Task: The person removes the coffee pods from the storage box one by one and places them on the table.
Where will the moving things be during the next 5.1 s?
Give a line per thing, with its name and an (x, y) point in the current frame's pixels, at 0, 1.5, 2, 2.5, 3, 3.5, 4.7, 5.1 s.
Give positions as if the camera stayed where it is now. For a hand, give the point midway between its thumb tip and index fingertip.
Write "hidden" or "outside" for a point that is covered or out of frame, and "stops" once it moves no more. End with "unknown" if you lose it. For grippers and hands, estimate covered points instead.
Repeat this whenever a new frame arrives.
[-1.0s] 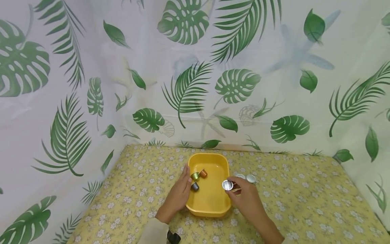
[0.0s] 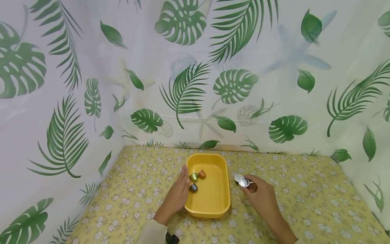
dark coffee pod with silver foil lid: (244, 182) (261, 179) (263, 179) (263, 180) stops
right hand: (244, 177) (260, 173) (262, 174) (261, 176) (261, 177) (260, 176) (262, 177) (264, 179)

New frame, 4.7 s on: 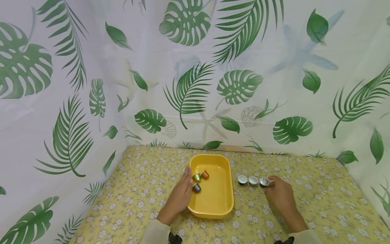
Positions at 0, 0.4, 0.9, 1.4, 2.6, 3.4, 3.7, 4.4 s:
right hand: (266, 179) (267, 180) (265, 178) (258, 172) (225, 175) (211, 180) (209, 180) (205, 181)

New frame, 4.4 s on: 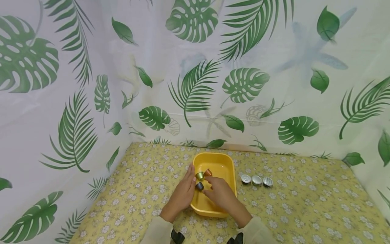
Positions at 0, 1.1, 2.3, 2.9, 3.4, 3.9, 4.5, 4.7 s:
dark gray coffee pod with silver foil lid: (200, 186) (200, 186) (198, 191) (201, 193) (205, 192) (208, 191) (213, 191) (215, 192)
right hand: (209, 180) (205, 181) (203, 187) (205, 188) (208, 187) (210, 187) (215, 186) (217, 186)

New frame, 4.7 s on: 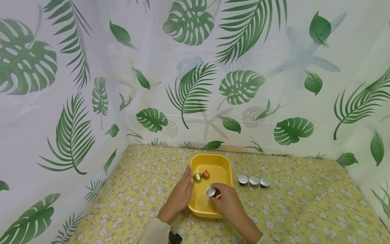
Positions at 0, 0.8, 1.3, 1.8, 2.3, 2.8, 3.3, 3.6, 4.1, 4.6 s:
dark gray coffee pod with silver foil lid: (212, 192) (220, 191) (226, 188) (232, 185) (238, 186) (242, 189) (244, 190) stops
right hand: (214, 187) (221, 185) (227, 182) (232, 180) (238, 179) (242, 183) (244, 184) stops

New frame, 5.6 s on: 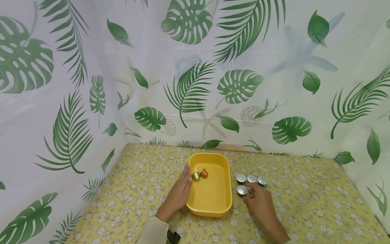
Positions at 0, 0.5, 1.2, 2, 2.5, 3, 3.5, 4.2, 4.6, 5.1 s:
right hand: (246, 186) (251, 184) (243, 182) (230, 173) (223, 173) (217, 173) (214, 171) (211, 168) (210, 165) (208, 163)

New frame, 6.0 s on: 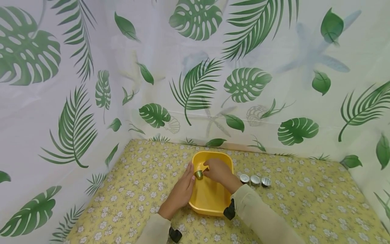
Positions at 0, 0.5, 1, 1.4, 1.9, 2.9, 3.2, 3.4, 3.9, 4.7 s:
copper-orange coffee pod: (207, 172) (207, 175) (207, 178) (207, 180) (208, 179) (212, 176) (217, 176) (219, 177) (223, 178) (230, 181)
right hand: (209, 166) (211, 173) (213, 176) (213, 176) (213, 176) (215, 173) (218, 172) (220, 173) (224, 174) (231, 175)

